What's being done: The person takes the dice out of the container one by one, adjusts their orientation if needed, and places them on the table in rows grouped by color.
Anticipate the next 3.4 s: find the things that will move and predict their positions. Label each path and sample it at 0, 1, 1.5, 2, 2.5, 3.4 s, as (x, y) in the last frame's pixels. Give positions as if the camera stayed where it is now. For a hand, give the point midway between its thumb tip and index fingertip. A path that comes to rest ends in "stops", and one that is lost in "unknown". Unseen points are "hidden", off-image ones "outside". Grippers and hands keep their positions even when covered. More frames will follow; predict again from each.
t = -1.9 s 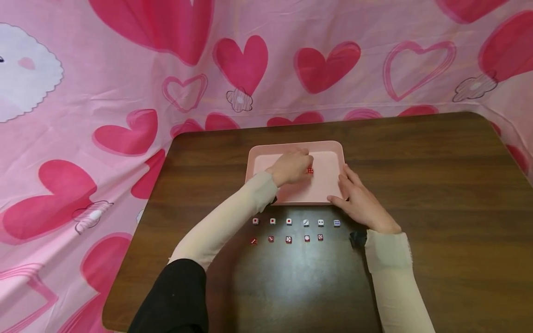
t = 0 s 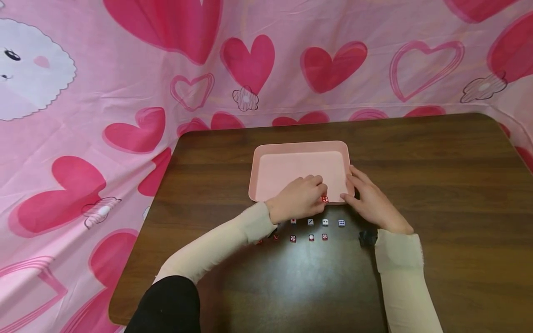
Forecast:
red die with white pips: (324, 199) (342, 230) (343, 238) stops
left hand: (325, 201) (342, 233) (343, 240) stops

